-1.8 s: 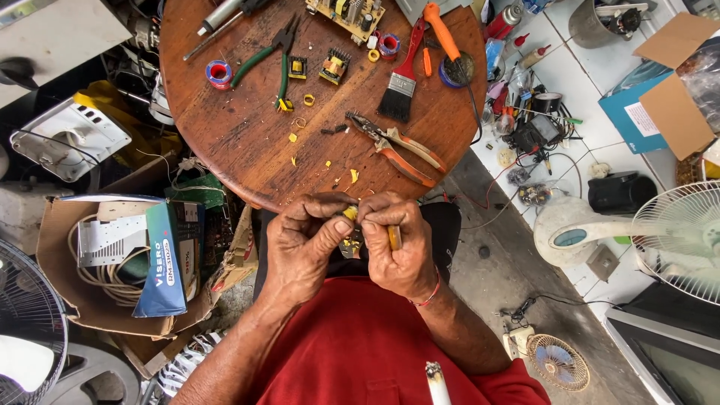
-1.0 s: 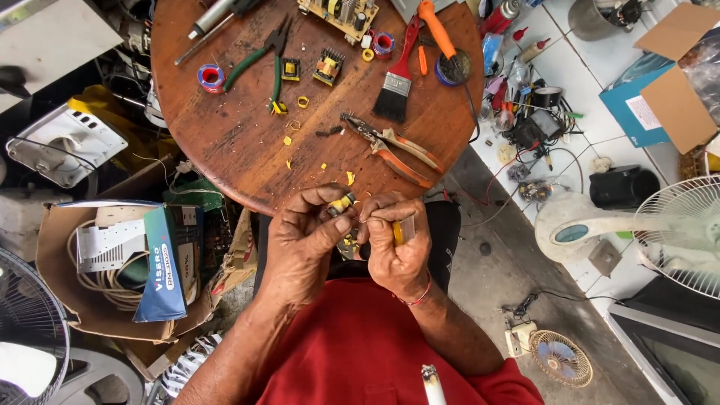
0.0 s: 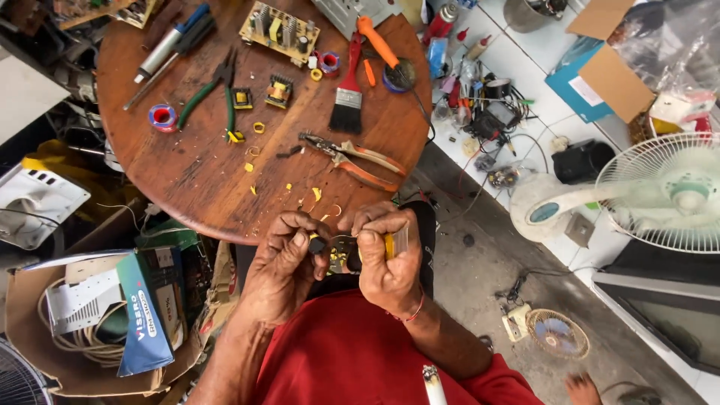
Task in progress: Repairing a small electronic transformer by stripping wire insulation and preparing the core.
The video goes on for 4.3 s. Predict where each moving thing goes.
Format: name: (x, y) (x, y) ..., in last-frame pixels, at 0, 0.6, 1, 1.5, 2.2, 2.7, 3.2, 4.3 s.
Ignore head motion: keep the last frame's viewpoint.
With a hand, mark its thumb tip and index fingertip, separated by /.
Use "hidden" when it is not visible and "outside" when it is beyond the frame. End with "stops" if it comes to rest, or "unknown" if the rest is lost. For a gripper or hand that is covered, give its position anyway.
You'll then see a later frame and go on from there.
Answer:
small yellow-taped transformer bobbin: (316, 243) (295, 242) (320, 299) (227, 263) (254, 264) (302, 243) (291, 220) (332, 281)
yellow utility knife: (390, 244) (344, 305) (414, 250) (431, 285) (423, 237) (408, 199) (403, 189) (403, 223)
white cigarette: (433, 385) (433, 385) (433, 385) (433, 385) (398, 205) (388, 183) (382, 178) (381, 175)
thin copper wire: (342, 236) (346, 261) (349, 277) (277, 259) (298, 263) (332, 245) hidden (350, 241)
left hand: (303, 236)/(312, 229) (290, 239)/(290, 233) (318, 295)/(326, 284) (204, 259)/(217, 252) (239, 260)/(251, 257) (291, 239)/(299, 240) (279, 222)/(285, 218) (329, 289)/(322, 275)
right hand: (367, 225)/(365, 234) (319, 297)/(323, 313) (394, 233)/(393, 244) (469, 264)/(462, 285) (407, 229)/(400, 228) (414, 201)/(404, 188) (399, 186)/(401, 177) (373, 213)/(372, 210)

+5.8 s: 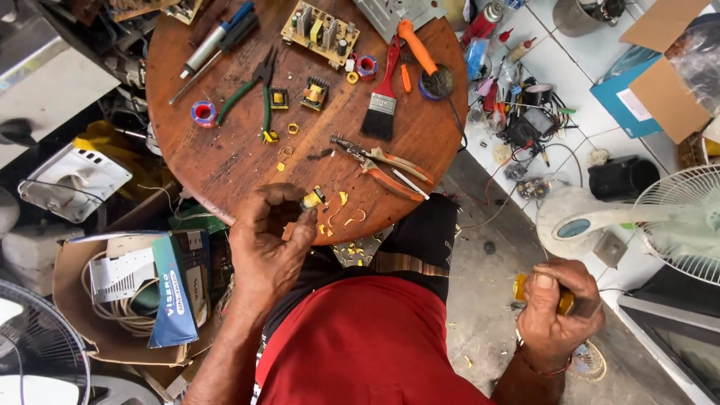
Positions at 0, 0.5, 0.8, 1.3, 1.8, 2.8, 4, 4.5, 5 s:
small yellow-taped transformer bobbin: (313, 199) (278, 193) (279, 190) (278, 187) (320, 208) (328, 232) (331, 241) (333, 243) (337, 244)
yellow utility knife: (546, 295) (501, 300) (505, 320) (541, 267) (508, 264) (348, 249) (350, 255) stops
left hand: (311, 211)/(301, 199) (279, 203)/(271, 196) (279, 197)/(273, 194) (279, 193)/(268, 187) (323, 225)/(314, 198) (336, 251)/(323, 224) (331, 250)/(325, 222) (331, 251)/(326, 235) (337, 252)/(325, 241)
right hand: (543, 274)/(539, 271) (512, 251)/(508, 254) (519, 276)/(520, 278) (540, 254)/(542, 255) (386, 254)/(380, 217) (346, 261)/(338, 225) (351, 268)/(346, 219) (345, 268)/(334, 224) (344, 267)/(339, 226)

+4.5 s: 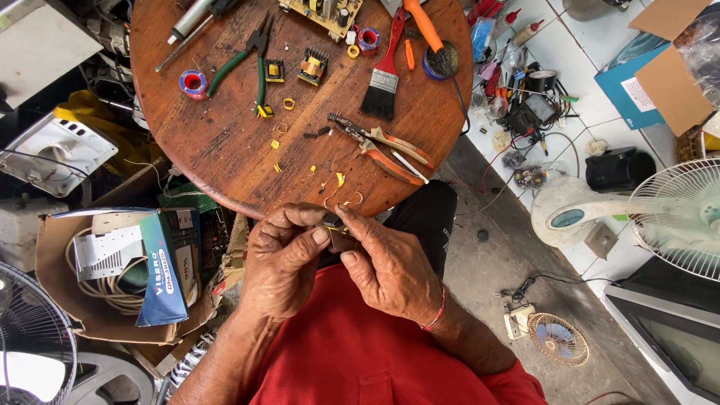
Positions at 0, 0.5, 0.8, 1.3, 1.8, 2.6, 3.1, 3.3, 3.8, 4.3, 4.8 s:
small yellow-taped transformer bobbin: (332, 224) (336, 224) (333, 235) (329, 224) (335, 233) (326, 218) (332, 227) (321, 225) (297, 215) (301, 198) (319, 194)
yellow utility knife: (344, 240) (349, 241) (349, 240) (390, 235) (378, 236) (404, 230) (418, 221) (436, 219) (499, 205) (499, 288) (507, 293)
thin copper wire: hidden hidden hidden hidden hidden (360, 218) (366, 212) (390, 203) (477, 194) hidden hidden
left hand: (329, 232)/(324, 216) (336, 233)/(324, 221) (328, 237)/(327, 228) (330, 233)/(323, 213) (332, 237)/(335, 214) (335, 229)/(341, 209) (318, 222)/(344, 209) (308, 213)/(336, 203) (289, 215)/(307, 190) (299, 201)/(298, 176) (313, 200)/(314, 178)
right hand: (345, 249)/(334, 204) (343, 249)/(339, 206) (354, 242)/(333, 207) (347, 256)/(362, 202) (352, 223)/(347, 228) (380, 213)/(374, 215) (398, 202)/(393, 202) (415, 198)/(412, 201) (489, 195)/(488, 200) (501, 243)/(504, 244) (513, 252)/(514, 255)

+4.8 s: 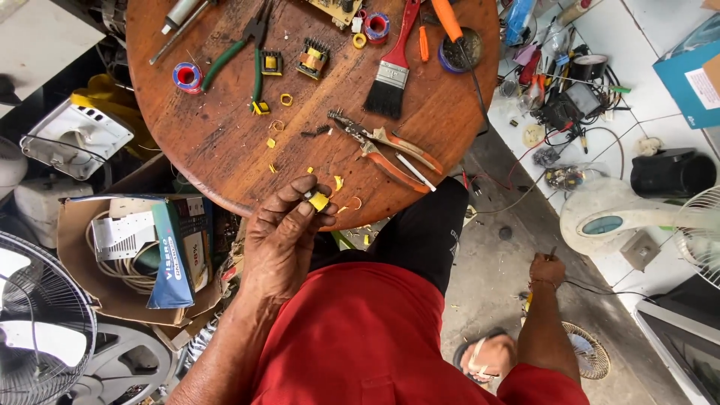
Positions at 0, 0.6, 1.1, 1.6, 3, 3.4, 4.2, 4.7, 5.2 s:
small yellow-taped transformer bobbin: (317, 200) (312, 204) (294, 222) (304, 229) (304, 226) (305, 231) (308, 223) (307, 233) (310, 236)
yellow utility knife: (529, 298) (474, 286) (325, 253) (317, 253) (315, 246) (316, 250) (354, 252) (321, 253) (324, 259)
left hand: (310, 207)/(314, 182) (307, 215)/(304, 191) (285, 232)/(285, 216) (295, 240)/(297, 222) (303, 232)/(297, 219) (305, 236)/(293, 233) (304, 233)/(294, 232) (303, 241)/(295, 239) (309, 242)/(295, 246)
right hand: (540, 255)/(541, 258) (499, 221)/(498, 200) (323, 268)/(313, 222) (312, 266)/(308, 221) (313, 258)/(304, 214) (319, 258)/(306, 222) (361, 257)/(348, 218) (317, 264)/(307, 220) (331, 264)/(314, 236)

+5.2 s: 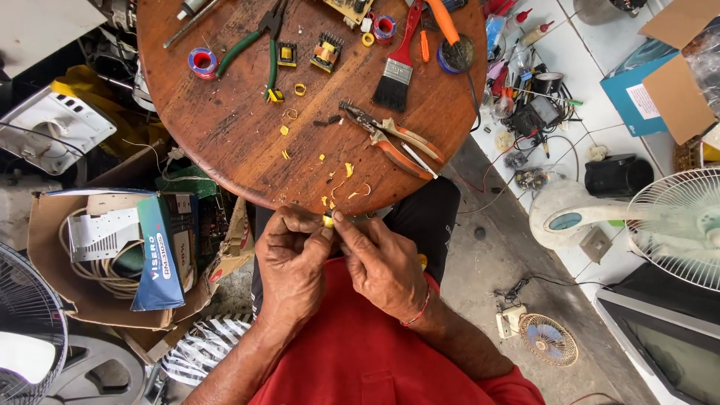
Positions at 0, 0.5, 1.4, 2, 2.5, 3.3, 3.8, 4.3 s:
small yellow-taped transformer bobbin: (328, 219) (338, 220) (341, 227) (350, 215) (349, 231) (343, 200) (335, 199) (334, 203)
yellow utility knife: (344, 240) (350, 232) (390, 213) (402, 220) (400, 226) (406, 208) (396, 190) (411, 192)
left hand: (327, 226)/(313, 230) (327, 225)/(332, 218) (348, 234)/(346, 222) (353, 222)/(347, 204) (348, 235)/(351, 223) (344, 212)/(331, 193) (338, 210)/(337, 191) (324, 208)/(335, 184)
right hand: (350, 245)/(336, 218) (354, 234)/(336, 205) (362, 216)/(361, 205) (378, 207)/(385, 203) (385, 196)/(389, 191) (372, 198)/(364, 172) (363, 183)/(356, 184) (382, 173)/(377, 171)

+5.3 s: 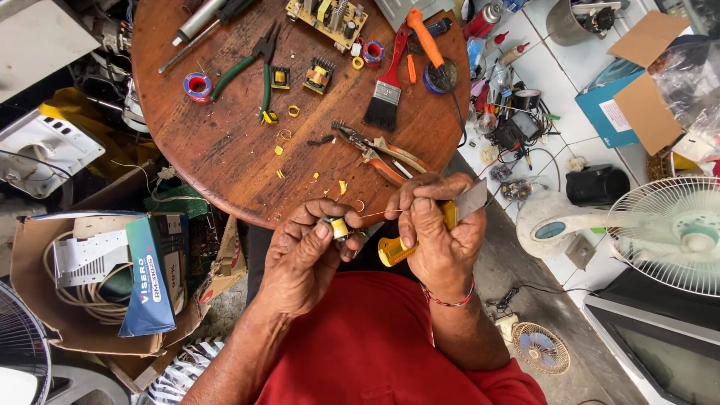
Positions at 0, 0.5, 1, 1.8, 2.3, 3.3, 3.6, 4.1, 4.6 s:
small yellow-taped transformer bobbin: (339, 228) (343, 227) (340, 225) (335, 226) (334, 214) (330, 213) (327, 213) stops
yellow utility knife: (433, 223) (448, 224) (467, 227) (486, 229) (495, 235) (523, 225) (532, 228) (536, 225) (540, 223)
thin copper wire: (374, 214) (384, 214) (393, 216) (405, 214) (409, 213) (419, 205) (421, 208) (422, 202) (422, 201)
left hand: (327, 230)/(340, 214) (329, 225)/(342, 211) (334, 223)/(340, 207) (326, 213)/(343, 193) (327, 213)/(338, 197) (319, 210)/(334, 194) (331, 215)/(335, 200) (323, 210)/(330, 190) (319, 213)/(326, 197)
right hand: (420, 197)/(422, 192) (438, 197)/(439, 193) (463, 202)/(465, 196) (499, 198)/(504, 199) (513, 210)/(519, 206) (554, 200)/(562, 191) (565, 200)/(573, 194) (574, 198)/(576, 200) (582, 195)/(586, 194)

